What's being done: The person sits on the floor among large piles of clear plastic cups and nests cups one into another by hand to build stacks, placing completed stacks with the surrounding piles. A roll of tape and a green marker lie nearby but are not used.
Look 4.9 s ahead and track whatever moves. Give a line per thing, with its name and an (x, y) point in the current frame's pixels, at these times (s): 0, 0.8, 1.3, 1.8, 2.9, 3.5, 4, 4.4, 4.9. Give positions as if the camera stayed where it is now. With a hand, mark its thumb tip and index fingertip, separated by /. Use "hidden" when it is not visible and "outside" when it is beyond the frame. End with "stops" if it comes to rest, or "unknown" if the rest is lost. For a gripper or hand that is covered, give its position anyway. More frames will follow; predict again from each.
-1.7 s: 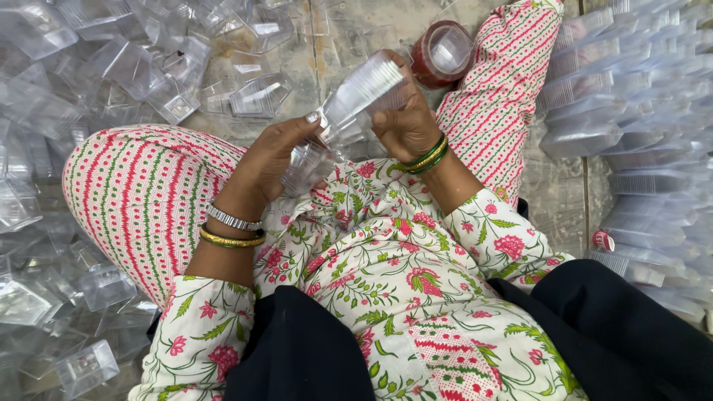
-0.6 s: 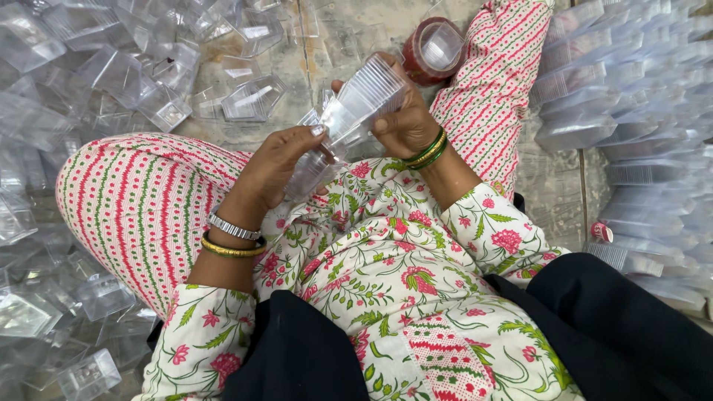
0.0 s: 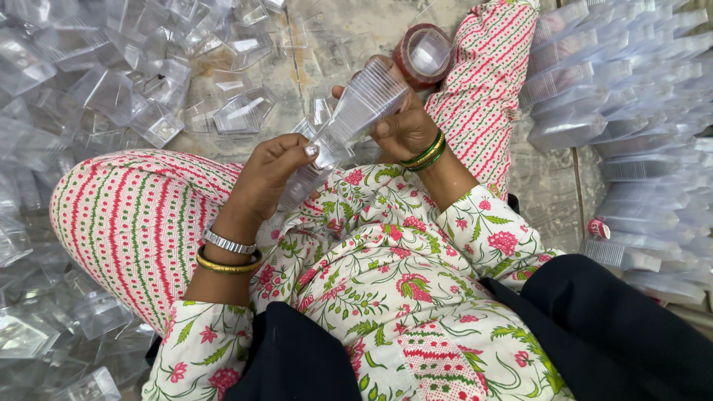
stack of clear plastic cups: (351, 120) (299, 163) (292, 153) (246, 121) (274, 143) (242, 123) (236, 117) (231, 111) (210, 101)
left hand: (310, 152)/(314, 162) (268, 129)/(285, 113) (274, 139)/(280, 89) (205, 91)/(232, 71) (232, 107)/(283, 99) (208, 93)/(228, 67) (202, 98)/(210, 71) (202, 92)/(204, 60) (171, 79)/(172, 51)
right hand: (374, 129)/(367, 66) (340, 140)/(318, 105) (435, 47)/(435, 35) (333, 101)/(323, 86) (307, 62)/(296, 37) (359, 90)/(350, 65) (352, 90)/(352, 84) (366, 134)/(353, 109) (356, 106)/(356, 96)

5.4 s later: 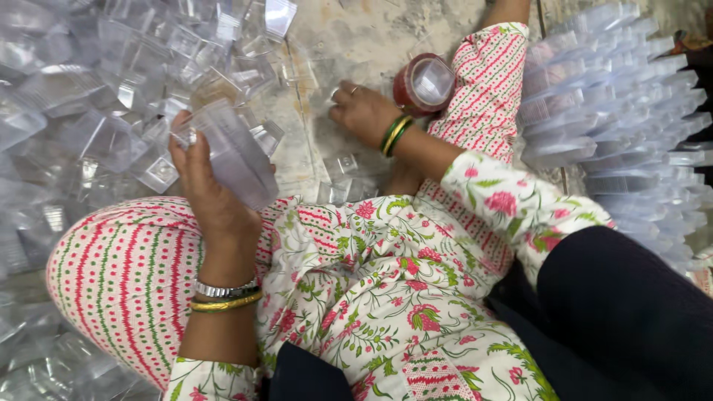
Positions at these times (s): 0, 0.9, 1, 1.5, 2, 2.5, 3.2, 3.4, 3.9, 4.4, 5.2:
stack of clear plastic cups: (232, 154) (230, 154) (231, 153) (234, 145) (245, 145) (254, 152) (269, 153) (270, 153) (290, 182) (364, 220) (370, 217)
small clear plastic cup: hidden hidden hidden hidden (299, 89) (294, 87) (273, 16) (273, 16) (273, 16) hidden hidden
left hand: (193, 136)/(185, 109) (198, 134)/(189, 107) (199, 134)/(190, 107) (211, 126)/(197, 102) (229, 123)/(214, 102) (241, 126)/(230, 107) (262, 133)/(243, 104) (263, 132)/(245, 103) (269, 156)/(271, 133) (331, 185)/(366, 171) (352, 196)/(366, 193)
right hand: (346, 119)/(339, 114) (390, 81)/(386, 76) (383, 74)/(377, 68) (329, 41)/(327, 38) (293, 44)/(293, 34) (293, 52)/(286, 41) (316, 15)/outside (323, 61)/(310, 42) (351, 118)/(363, 110) (412, 152)/(402, 117) (411, 203)/(377, 160)

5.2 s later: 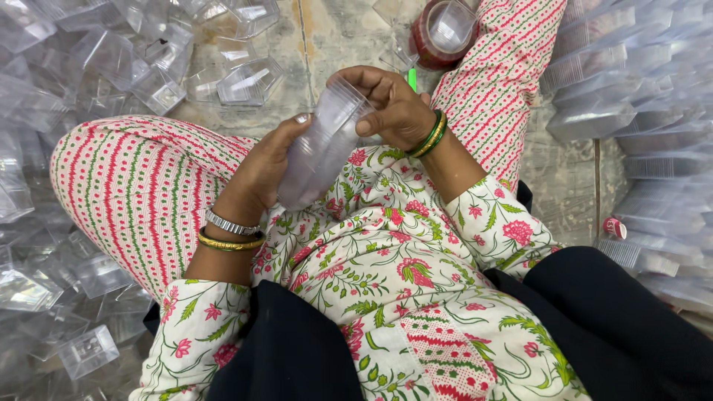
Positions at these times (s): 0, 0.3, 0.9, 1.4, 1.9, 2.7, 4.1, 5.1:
stack of clear plastic cups: (323, 145) (325, 144) (323, 147) (326, 141) (302, 169) (305, 156) (311, 139) (320, 146)
clear plastic cup: hidden hidden (347, 99) (354, 89) (406, 30) (452, 19) stops
left hand: (304, 119)/(326, 123) (310, 122)/(329, 128) (309, 119)/(327, 129) (307, 119)/(324, 129) (294, 127)/(317, 130) (300, 122)/(312, 113) (279, 97)/(317, 88) (299, 123)/(327, 95)
right hand: (360, 129)/(333, 84) (363, 124)/(340, 79) (362, 121)/(342, 74) (365, 117)/(350, 64) (408, 49)/(422, 11) (362, 79)/(376, 32) (366, 62)/(363, 55) (352, 147)/(324, 86)

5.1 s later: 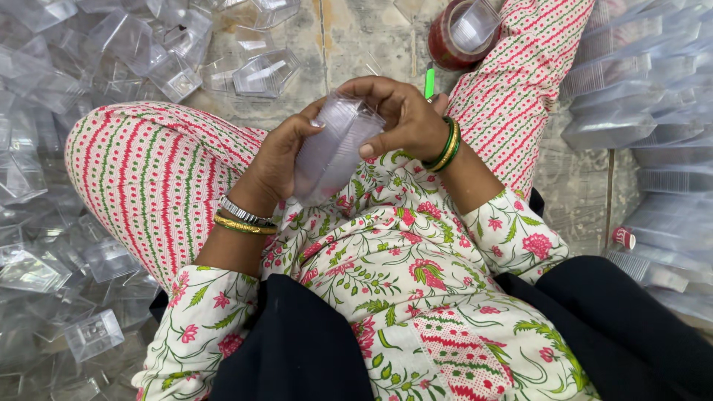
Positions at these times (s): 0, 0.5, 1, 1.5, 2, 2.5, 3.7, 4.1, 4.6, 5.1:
stack of clear plastic cups: (334, 147) (266, 92) (296, 94) (291, 78) (291, 78) (317, 89) (337, 109) (338, 108) (334, 118) (335, 118)
green marker-like tool: (429, 84) (429, 84) (429, 84) (399, 69) (339, 98) (357, 78) (391, 59) stops
left hand: (315, 123)/(344, 96) (229, 73)/(232, 55) (320, 120)/(288, 63) (316, 110)/(264, 49) (294, 108)/(263, 47) (315, 118)/(288, 59) (343, 137)/(320, 92) (341, 134)/(321, 98) (318, 114)/(328, 103) (323, 118)/(324, 105)
right hand: (366, 150)/(342, 87) (362, 147)/(340, 93) (345, 119)/(341, 73) (399, 71)/(403, 63) (337, 109)/(331, 78) (355, 80)/(357, 62) (363, 132)/(349, 70) (357, 133)/(347, 75) (357, 113)/(345, 81) (357, 118)/(349, 75)

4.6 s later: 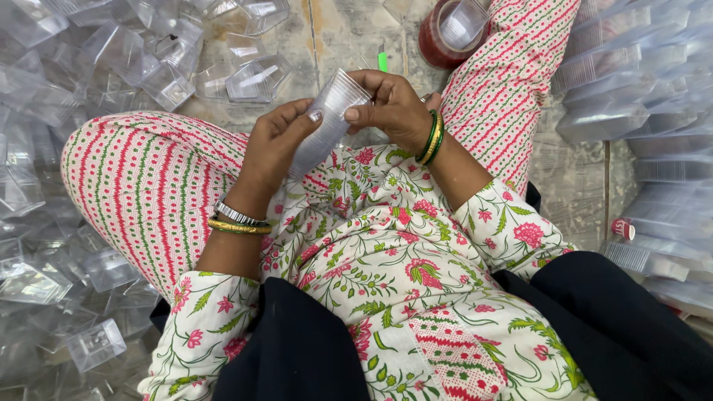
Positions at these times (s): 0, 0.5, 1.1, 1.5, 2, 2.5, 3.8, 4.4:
stack of clear plastic cups: (329, 120) (330, 119) (349, 90) (351, 88) (359, 131) (353, 114) (363, 106) (366, 105)
left hand: (313, 117)/(323, 105) (318, 120)/(318, 107) (313, 117)/(309, 91) (316, 130)/(312, 91) (293, 126)/(297, 81) (318, 125)/(295, 77) (309, 117)/(296, 89) (310, 119)/(296, 92)
right hand: (351, 114)/(338, 83) (352, 119)/(342, 77) (380, 86)/(366, 50) (376, 94)/(370, 47) (389, 160)/(357, 96) (381, 144)/(362, 81) (391, 138)/(379, 68) (396, 133)/(382, 60)

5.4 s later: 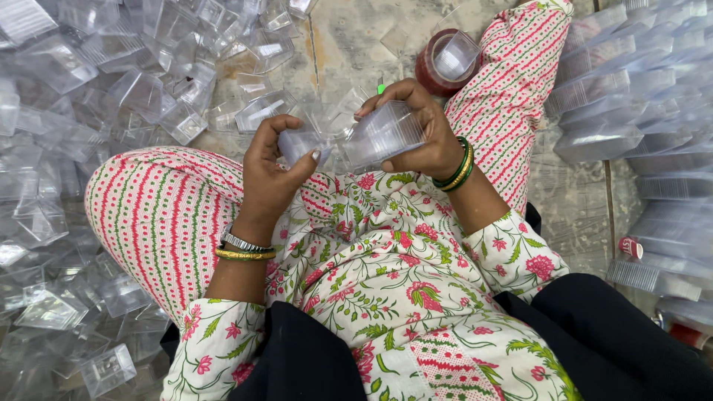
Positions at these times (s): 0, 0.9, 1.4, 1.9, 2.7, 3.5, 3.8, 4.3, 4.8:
stack of clear plastic cups: (365, 138) (370, 141) (395, 108) (392, 103) (372, 116) (337, 144) (340, 146) (337, 141) (336, 141)
left hand: (315, 154)/(299, 124) (316, 157)/(302, 127) (312, 159)/(305, 132) (320, 164)/(313, 137) (328, 163)/(315, 136) (338, 174)/(292, 100) (334, 174)/(318, 131) (332, 170)/(308, 123) (335, 177)/(316, 134)
right hand: (386, 168)/(383, 106) (399, 166)/(383, 102) (420, 123)/(403, 70) (417, 107)/(400, 72) (401, 133)/(398, 72) (359, 162)/(353, 98) (359, 174)/(356, 102) (357, 151)/(352, 96) (355, 168)/(350, 92)

